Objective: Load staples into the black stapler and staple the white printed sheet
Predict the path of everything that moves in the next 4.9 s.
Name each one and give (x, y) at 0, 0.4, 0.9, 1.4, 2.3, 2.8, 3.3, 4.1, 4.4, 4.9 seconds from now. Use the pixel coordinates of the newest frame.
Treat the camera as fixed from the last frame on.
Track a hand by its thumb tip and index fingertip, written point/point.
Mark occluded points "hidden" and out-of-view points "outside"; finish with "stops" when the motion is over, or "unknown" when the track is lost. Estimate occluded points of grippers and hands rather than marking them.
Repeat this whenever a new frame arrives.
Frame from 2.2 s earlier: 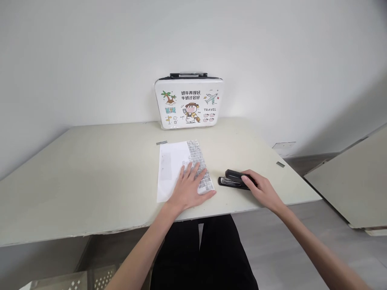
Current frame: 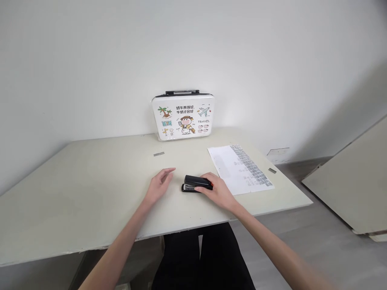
black stapler: (197, 184) (194, 188) (195, 188) (196, 188) (195, 189) (198, 184) (197, 184) (155, 163) stops
grey staple strip: hidden hidden hidden hidden hidden hidden hidden (146, 195) (147, 197) (183, 191)
left hand: (173, 174)/(176, 171) (172, 174)/(176, 174) (161, 169)/(166, 171) (162, 170)/(167, 173) (169, 181)/(178, 177) (173, 184)/(175, 178) (181, 189)/(178, 172) (145, 192)/(149, 184) (143, 190)/(153, 182) (178, 182)/(190, 181)
right hand: (196, 187)/(199, 184) (206, 180)/(198, 181) (209, 179)/(203, 178) (197, 193)/(197, 186) (202, 196)/(190, 197) (210, 190)/(194, 189) (200, 189)/(197, 181) (158, 166)/(156, 159) (154, 188)/(148, 184) (189, 195)/(186, 199)

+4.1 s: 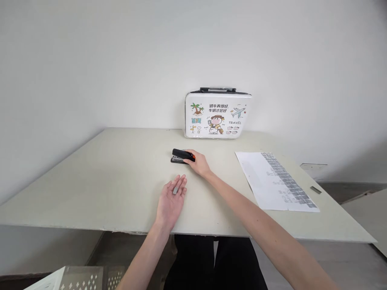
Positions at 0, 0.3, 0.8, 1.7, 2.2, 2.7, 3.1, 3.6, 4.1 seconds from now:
black stapler: (183, 156) (184, 154) (184, 154) (184, 154) (184, 154) (182, 152) (177, 151) stops
grey staple strip: (177, 187) (178, 189) (213, 190) (272, 178) (302, 172) stops
left hand: (174, 183)/(178, 176) (172, 180)/(182, 175) (209, 179)/(222, 181) (207, 189)/(208, 193) (213, 182)/(212, 174) (207, 169)/(203, 161) (194, 167)/(193, 161) (178, 166)/(179, 160) (180, 167)/(181, 160)
right hand: (185, 159)/(184, 152) (185, 181)/(180, 176) (223, 195)/(219, 199) (301, 173)/(299, 169) (275, 200)/(271, 189) stops

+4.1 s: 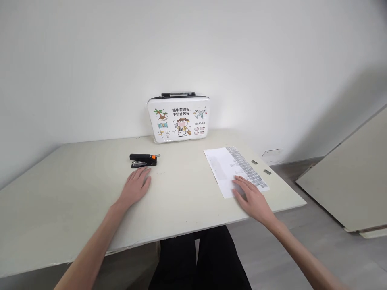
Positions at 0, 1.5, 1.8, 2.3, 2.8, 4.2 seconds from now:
black stapler: (143, 160) (143, 160) (143, 160) (143, 160) (143, 160) (209, 188)
white printed sheet: (235, 171) (158, 214) (145, 219) (145, 220) (142, 219) (148, 203)
left hand: (149, 178)/(151, 171) (157, 196)/(157, 180) (146, 200)/(146, 183) (140, 194)/(135, 181) (133, 191)/(127, 181) (206, 191)/(203, 184)
right hand: (235, 191)/(232, 182) (199, 216)/(191, 205) (217, 193)/(212, 189) (217, 193)/(213, 191) (217, 192)/(212, 190) (222, 179)/(217, 180)

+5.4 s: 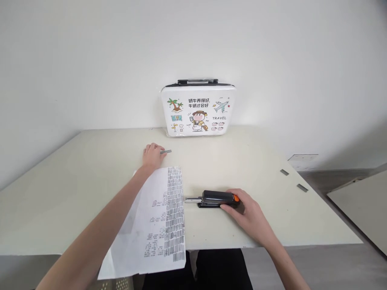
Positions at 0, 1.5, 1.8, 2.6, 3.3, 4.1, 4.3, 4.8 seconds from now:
grey staple strip: (166, 151) (194, 200) stops
left hand: (166, 152)/(166, 150) (196, 203)/(197, 197) (193, 202)/(194, 202) stops

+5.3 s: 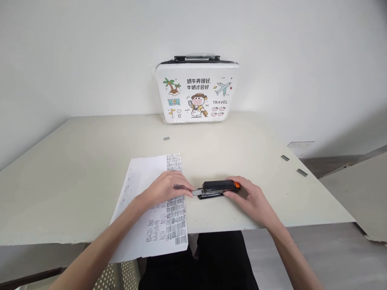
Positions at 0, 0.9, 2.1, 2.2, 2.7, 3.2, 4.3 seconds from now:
black stapler: (219, 189) (218, 189) (222, 193) (221, 194) (220, 196) (211, 198) (208, 198)
white printed sheet: (151, 205) (151, 205) (163, 190) (164, 191) (170, 183) stops
left hand: (195, 194)/(197, 194) (175, 247)/(177, 195) (198, 233)/(193, 187) (200, 229)/(197, 190) (210, 215)/(207, 187) (211, 211)/(212, 181) (212, 209)/(212, 184)
right hand: (226, 191)/(225, 183) (226, 192)/(225, 183) (226, 198)/(225, 188) (225, 199)/(225, 188) (226, 187)/(221, 181) (200, 177)/(196, 177) (198, 182)/(196, 175)

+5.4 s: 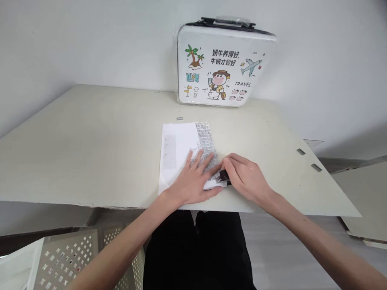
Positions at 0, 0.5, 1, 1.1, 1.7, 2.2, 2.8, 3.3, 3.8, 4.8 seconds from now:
black stapler: (225, 177) (262, 183) (281, 173) (287, 170) (277, 165) (203, 142) (198, 142) (196, 141) (198, 137) (210, 132)
white printed sheet: (189, 158) (194, 156) (222, 167) (243, 167) (271, 154) stops
left hand: (223, 191)/(224, 164) (203, 180)/(206, 157) (207, 188)/(210, 162) (229, 187)/(228, 162) (240, 144)/(239, 134) (174, 123)/(174, 127) (168, 123)/(170, 124) (163, 121)/(167, 123) (169, 124)/(180, 128) (182, 132)/(180, 121)
right hand: (227, 160)/(222, 170) (277, 183)/(269, 184) (285, 178)/(282, 178) (291, 174)/(288, 175) (283, 170)/(279, 169) (203, 147)/(205, 142) (213, 133)/(205, 137) (207, 138)/(202, 141) (213, 144)/(202, 139) (214, 140)/(214, 134)

